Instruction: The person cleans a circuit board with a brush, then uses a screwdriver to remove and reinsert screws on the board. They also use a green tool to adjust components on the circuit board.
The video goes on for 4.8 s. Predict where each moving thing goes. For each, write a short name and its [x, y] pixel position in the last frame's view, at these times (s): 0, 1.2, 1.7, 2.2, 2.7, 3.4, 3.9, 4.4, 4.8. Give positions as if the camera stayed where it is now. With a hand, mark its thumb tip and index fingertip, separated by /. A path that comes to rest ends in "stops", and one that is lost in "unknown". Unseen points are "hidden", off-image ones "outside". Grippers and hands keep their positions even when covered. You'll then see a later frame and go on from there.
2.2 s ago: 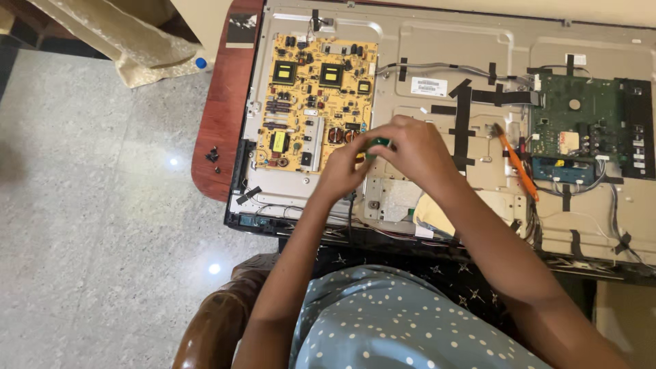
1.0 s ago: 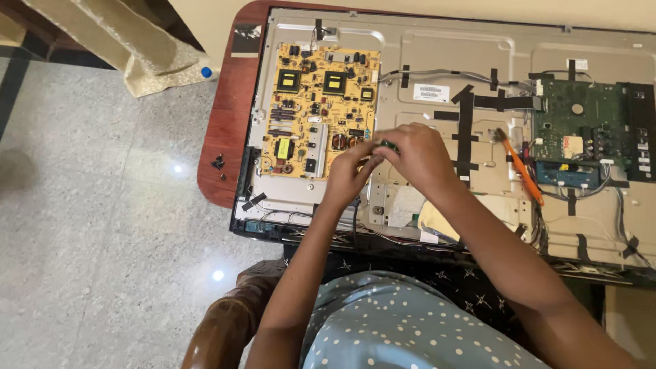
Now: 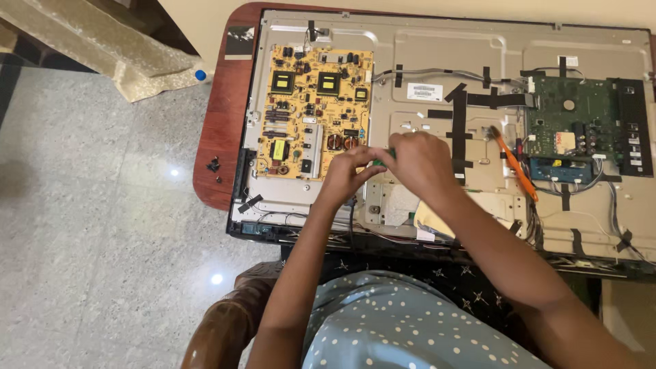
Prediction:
green-handled screwdriver: [379, 160] [371, 150] [370, 158] [360, 159] [395, 164] [455, 166] [456, 164] [449, 167] [450, 171]
left hand: [383, 171]/[382, 155] [375, 161]/[365, 148] [372, 173]/[362, 156] [363, 172]/[355, 156] [275, 147]/[280, 125] [216, 143]/[217, 145] [216, 143]/[219, 145] [242, 144]/[246, 137] [258, 154]/[253, 149]
right hand: [376, 157]/[398, 156] [363, 156]/[362, 137] [373, 166]/[362, 148] [352, 164]/[368, 148] [377, 161]/[383, 161] [489, 156]/[470, 165] [492, 154]/[472, 164] [484, 158]/[465, 167] [483, 162]/[464, 170]

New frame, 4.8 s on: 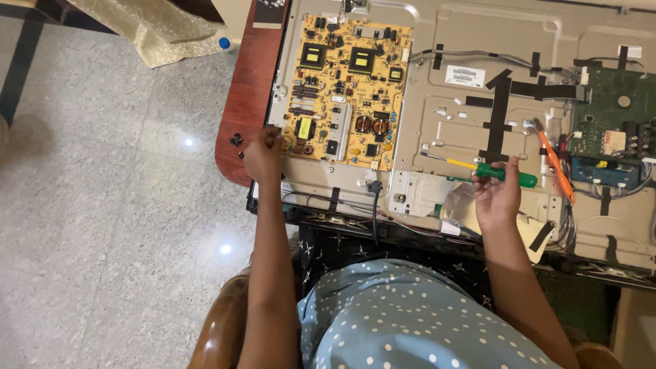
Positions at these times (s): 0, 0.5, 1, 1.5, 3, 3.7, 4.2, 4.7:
green-handled screwdriver: [480, 168] [479, 169] [479, 171] [478, 172] [479, 176] [430, 124] [306, 112] [300, 119]
left hand: [281, 139]/[275, 133] [286, 142]/[276, 136] [285, 142]/[278, 136] [281, 138]/[276, 134] [286, 141]/[287, 141] [282, 139]/[278, 134] stops
right hand: [517, 162]/[496, 168] [518, 162]/[496, 170] [518, 164]/[495, 171] [516, 166]/[494, 173] [516, 170]/[494, 176] [429, 131]/[436, 120] [294, 120]/[300, 111] [292, 131]/[294, 120]

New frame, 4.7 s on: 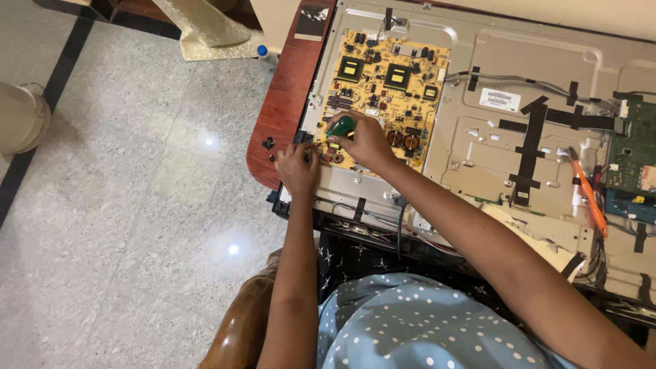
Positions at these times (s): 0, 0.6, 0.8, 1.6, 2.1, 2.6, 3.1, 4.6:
green-handled screwdriver: [336, 130] [333, 130] [333, 131] [309, 122] [306, 123] stops
left hand: [314, 150]/[312, 146] [313, 150]/[311, 147] [312, 151]/[310, 147] [318, 120]/[305, 106] [313, 125]/[304, 107] [307, 126]/[307, 102] [307, 126]/[302, 101] [317, 128]/[305, 114]
right hand: [327, 142]/[330, 131] [325, 142]/[328, 129] [326, 142]/[328, 130] [319, 133]/[311, 117] [308, 139]/[309, 124] [316, 140]/[311, 131] [307, 137]/[307, 117] [317, 138]/[313, 128]

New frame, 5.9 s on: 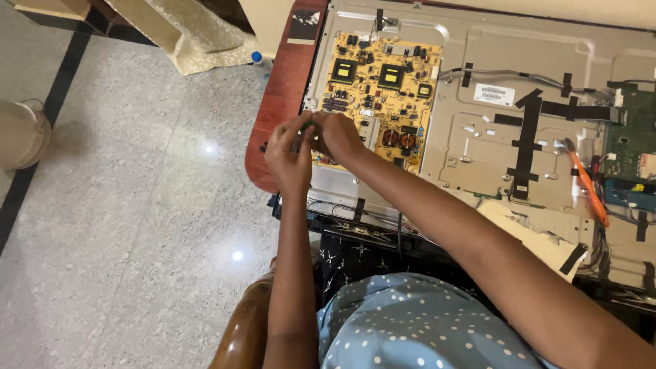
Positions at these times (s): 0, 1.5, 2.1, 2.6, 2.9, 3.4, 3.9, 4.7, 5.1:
green-handled screwdriver: [303, 129] [460, 175] [488, 199] [510, 204] [498, 192] [488, 193] [489, 193] [483, 99] [481, 101]
small screw: hidden hidden hidden hidden [416, 106] [430, 109] [430, 106] [427, 105] [424, 108]
left hand: [309, 129]/[304, 117] [266, 147]/[265, 142] [280, 139]/[276, 141] [360, 116]/[359, 109] [411, 109]/[412, 105] [429, 111]/[427, 106] [425, 111]/[425, 102] [425, 110]/[424, 101] [425, 111]/[422, 107]
right hand: [312, 127]/[308, 133] [461, 155]/[452, 165] [493, 178]/[479, 186] [518, 182]/[502, 190] [501, 175]/[488, 180] [488, 177]/[478, 183] [490, 176]/[480, 182] [475, 101]/[482, 93] [474, 101]/[481, 95]

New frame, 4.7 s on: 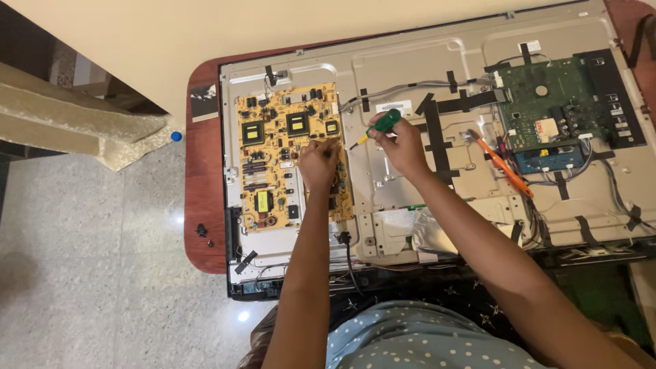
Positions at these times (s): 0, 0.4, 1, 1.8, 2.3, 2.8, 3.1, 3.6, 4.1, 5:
green-handled screwdriver: [375, 129] [374, 131] [368, 127] [358, 129] [358, 130] [354, 129] [343, 122] [342, 120] [342, 121] [335, 127]
left hand: [338, 147]/[334, 139] [339, 147]/[335, 144] [339, 147]/[335, 144] [339, 148]/[334, 144] [340, 147]/[334, 143] [340, 147]/[334, 142] [330, 137]/[330, 130] [345, 121]/[344, 107] [343, 120]/[346, 106] [331, 114]/[331, 103]
right hand: [369, 133]/[372, 123] [368, 133]/[373, 126] [363, 130]/[366, 121] [352, 132]/[355, 122] [353, 132]/[355, 122] [348, 132]/[353, 124] [334, 131]/[346, 111] [341, 136]/[340, 116] [342, 131]/[340, 122] [335, 133]/[339, 123]

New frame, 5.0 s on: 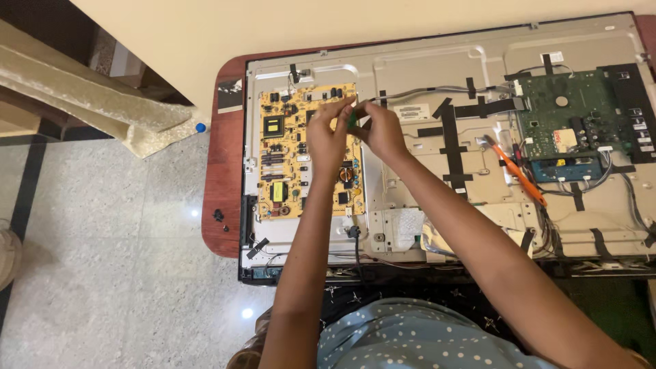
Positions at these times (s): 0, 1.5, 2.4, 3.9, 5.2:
green-handled screwdriver: [353, 121] [346, 122] [350, 123] [352, 133] [365, 130]
left hand: [349, 107]/[350, 97] [360, 119]/[355, 108] [360, 121]/[356, 110] [352, 122]/[353, 111] [365, 142]/[355, 116]
right hand: [351, 128]/[356, 118] [352, 133]/[354, 118] [356, 131]/[351, 119] [344, 137]/[347, 125] [361, 136]/[358, 134]

